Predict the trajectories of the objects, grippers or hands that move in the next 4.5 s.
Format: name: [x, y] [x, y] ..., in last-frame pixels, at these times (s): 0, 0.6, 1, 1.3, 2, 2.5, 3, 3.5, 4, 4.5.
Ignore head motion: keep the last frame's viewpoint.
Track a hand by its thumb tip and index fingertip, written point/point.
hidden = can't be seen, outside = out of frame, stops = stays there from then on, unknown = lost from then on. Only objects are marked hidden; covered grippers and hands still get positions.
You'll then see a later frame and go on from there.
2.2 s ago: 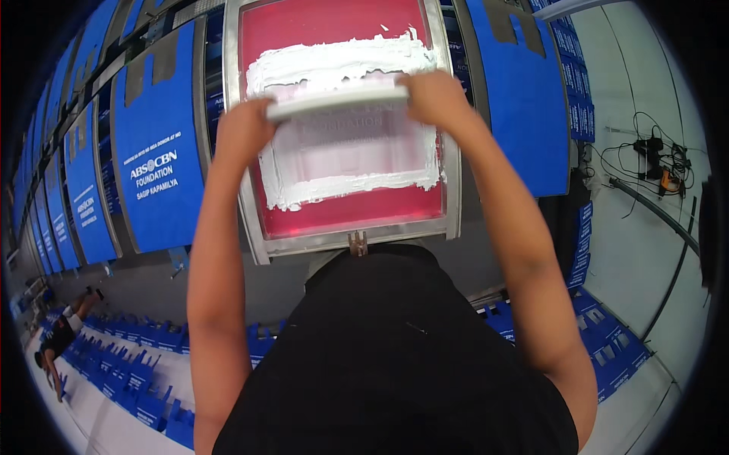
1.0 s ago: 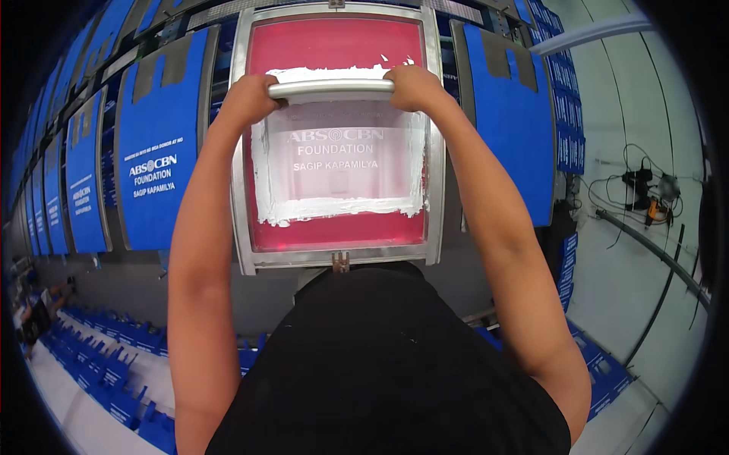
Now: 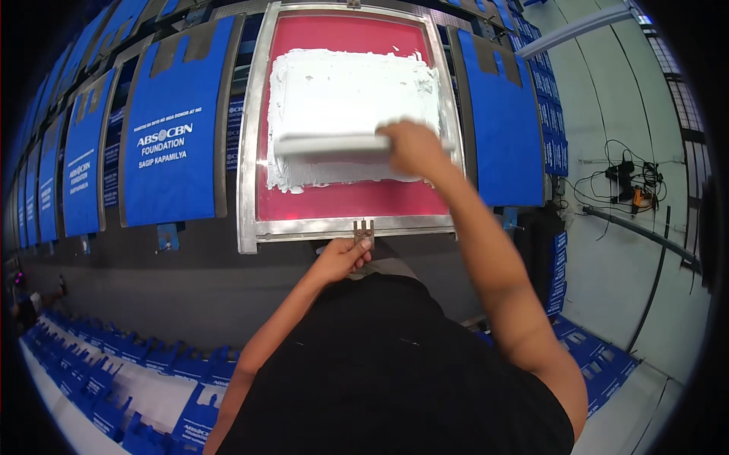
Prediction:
metal-handled squeegee: [347, 146] [341, 173] [349, 164] [353, 166] [348, 178] [366, 142] [359, 149] [360, 203] [357, 140] [353, 73]
left hand: [369, 241]/[366, 260] [359, 240]/[358, 252] [371, 238]/[367, 256] [370, 242]/[367, 255] [360, 253]/[352, 261] [302, 140]/[303, 131] [296, 160]/[303, 139] [302, 206]/[309, 190] [296, 152]/[299, 134] [312, 84]/[304, 74]
right hand: [399, 150]/[381, 132] [400, 177]/[399, 166] [399, 170]/[405, 157] [400, 171]/[404, 154] [407, 179]/[399, 165] [421, 155]/[413, 144] [421, 153]/[410, 142] [416, 204]/[409, 192] [419, 150]/[407, 138] [408, 90]/[397, 77]

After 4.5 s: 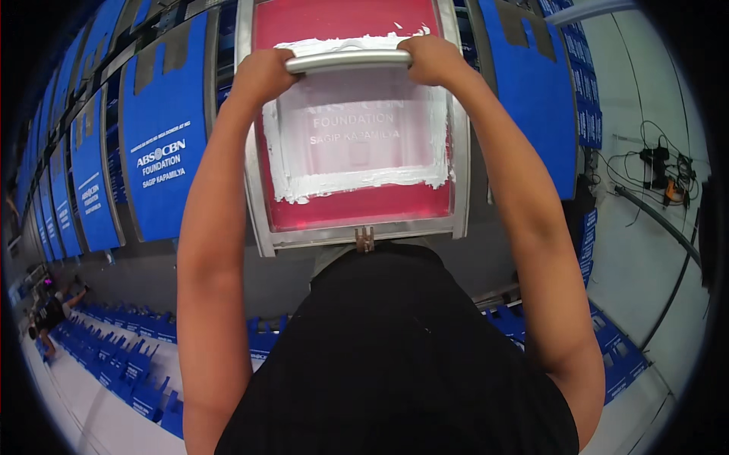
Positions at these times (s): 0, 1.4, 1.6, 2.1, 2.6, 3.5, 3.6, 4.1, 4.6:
metal-handled squeegee: [349, 61] [326, 26] [335, 39] [353, 189] [357, 137] [542, 147] [542, 146] [535, 140] [533, 144]
metal-framed red printing screen: [355, 114] [356, 112] [359, 111] [361, 111] [359, 112] [540, 127] [541, 127] [535, 135] [534, 127]
left hand: [302, 81]/[292, 69] [373, 252]/[377, 262] [375, 249]/[375, 269] [374, 238]/[371, 256] [238, 186]/[226, 181] [467, 162]/[448, 150] [465, 156]/[446, 145] [458, 149]/[435, 140] [456, 147]/[435, 138]
right hand: [417, 75]/[404, 59] [390, 29]/[373, 18] [396, 47]/[375, 35] [413, 193]/[405, 175] [428, 144]/[427, 129] [583, 163]/[579, 152] [583, 161]/[578, 149] [577, 154]/[572, 143] [574, 158]/[569, 146]

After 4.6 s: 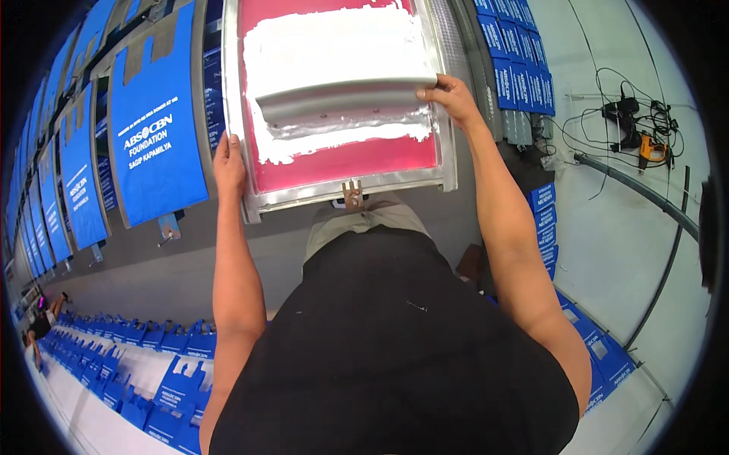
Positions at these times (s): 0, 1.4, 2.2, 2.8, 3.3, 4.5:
metal-handled squeegee: [346, 98] [350, 148] [336, 82] [334, 79] [322, 41] [312, 16]
left hand: [233, 135]/[229, 132] [290, 171]/[289, 154] [271, 108]/[272, 94] [272, 103]/[270, 89] [275, 65]/[266, 56] [350, 215]/[343, 223]
right hand: [419, 97]/[416, 84] [419, 145]/[408, 131] [404, 83]/[391, 70] [405, 82]/[392, 70] [392, 47]/[380, 38] [382, 15]/[369, 3]

